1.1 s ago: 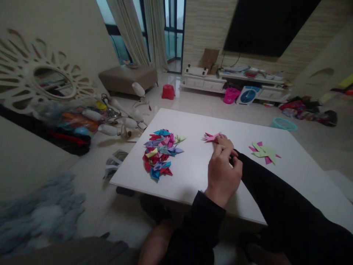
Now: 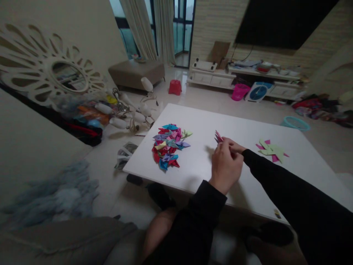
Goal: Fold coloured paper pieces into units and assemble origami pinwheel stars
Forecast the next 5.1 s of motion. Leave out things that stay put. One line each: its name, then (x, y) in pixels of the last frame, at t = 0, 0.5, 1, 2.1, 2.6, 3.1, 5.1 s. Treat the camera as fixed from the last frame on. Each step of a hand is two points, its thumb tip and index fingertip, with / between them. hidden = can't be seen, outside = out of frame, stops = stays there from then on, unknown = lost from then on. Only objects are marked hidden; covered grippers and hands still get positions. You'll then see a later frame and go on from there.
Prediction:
stack of folded paper planes: (223, 147) (232, 161) (233, 167) (232, 157) (221, 150) (215, 152) hidden
left hand: (237, 154)/(237, 147) (233, 151)/(231, 151) (235, 153)/(236, 154) (235, 146)/(236, 145) (217, 132)/(212, 130) (215, 138)/(212, 142) unknown

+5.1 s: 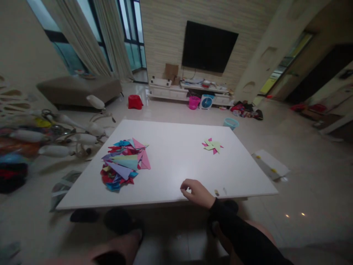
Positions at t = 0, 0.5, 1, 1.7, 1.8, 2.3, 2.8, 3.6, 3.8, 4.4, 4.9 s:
green and pink paper pinwheel: (212, 146) (212, 146) (212, 146) (211, 143) (200, 142) (131, 133) (121, 148) stops
pink paper plane: (144, 160) (144, 160) (144, 160) (144, 160) (144, 160) (144, 160) (144, 160) (145, 159) (147, 159) (156, 161) (165, 163)
right hand: (184, 191)/(182, 192) (182, 196)/(181, 196) (205, 162)/(204, 160) (205, 144)/(206, 145) (200, 143)/(201, 143) (133, 139)/(130, 140) (156, 179)/(152, 175) (186, 201)/(181, 199) (187, 202)/(182, 199) (186, 200)/(180, 197) (184, 189)/(181, 187)

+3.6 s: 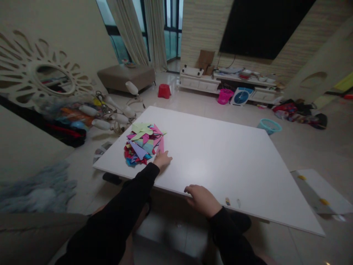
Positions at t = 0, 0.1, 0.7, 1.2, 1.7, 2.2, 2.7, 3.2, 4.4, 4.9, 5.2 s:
pink paper plane: (161, 145) (163, 146) (170, 150) (178, 154) (200, 160) (199, 167) (194, 174) (193, 176) (190, 174) (192, 173) (193, 173)
right hand: (189, 198)/(184, 194) (189, 199)/(186, 195) (189, 197)/(184, 192) (189, 185)/(187, 182) (211, 160)/(211, 161) (207, 162)/(206, 162) (198, 168)/(199, 166) (198, 167)/(202, 164) (196, 166)/(198, 167) stops

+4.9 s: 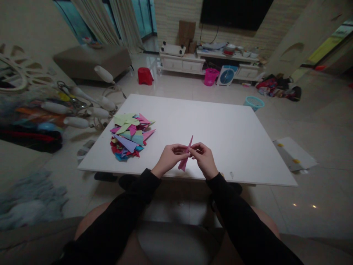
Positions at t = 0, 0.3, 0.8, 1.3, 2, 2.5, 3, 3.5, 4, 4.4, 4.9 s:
pink paper plane: (186, 156) (187, 156) (189, 155) (188, 157) (184, 158) (185, 156) (186, 155) (186, 156) (188, 160) (186, 160) (178, 150)
left hand: (192, 156)/(189, 150) (191, 154)/(189, 148) (191, 153)/(188, 147) (191, 155)/(189, 149) (187, 149)/(186, 149) (185, 146)/(183, 148) (182, 145)/(180, 148) (186, 150)/(185, 150) (188, 150)/(188, 153) (185, 148)/(182, 151) (174, 139)/(171, 142)
right hand: (188, 148)/(191, 150) (189, 147)/(191, 149) (191, 146)/(193, 149) (189, 147)/(190, 149) (190, 146)/(191, 148) (192, 148)/(193, 147) (195, 148)/(196, 146) (191, 149)/(191, 151) (188, 150)/(191, 150) (183, 154)/(188, 150) (183, 156)/(187, 151)

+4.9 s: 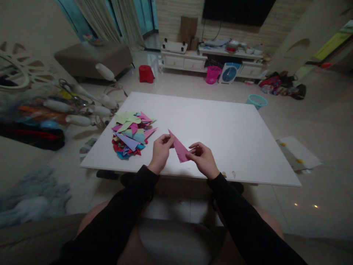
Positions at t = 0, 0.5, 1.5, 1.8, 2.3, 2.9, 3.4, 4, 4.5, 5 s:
pink paper plane: (180, 149) (184, 144) (185, 147) (184, 146) (191, 133) (188, 121) (184, 123) (187, 121) stops
left hand: (176, 137)/(173, 140) (182, 142)/(179, 143) (179, 141)/(175, 142) (185, 145)/(182, 141) (183, 143)/(183, 140) (179, 142)/(183, 138) (180, 140)/(185, 138) (180, 139)/(184, 138) (175, 138)/(180, 136) (162, 134)/(164, 132)
right hand: (185, 154)/(189, 149) (193, 148)/(195, 147) (193, 149)/(195, 147) (190, 151)/(186, 151) (194, 134)/(190, 132) (183, 123)/(183, 124) (182, 125)/(184, 124) (181, 122)/(181, 124) (143, 135)/(144, 138) unknown

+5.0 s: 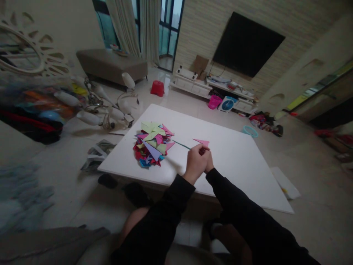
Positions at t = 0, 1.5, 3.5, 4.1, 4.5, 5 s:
light green paper plane: (161, 148) (161, 148) hidden (209, 151) (219, 153) (226, 154)
left hand: (207, 153)/(210, 152) (208, 139)/(207, 137) (174, 152)/(174, 150) (227, 151)/(218, 147) (226, 156)/(219, 154) (233, 171)/(227, 166)

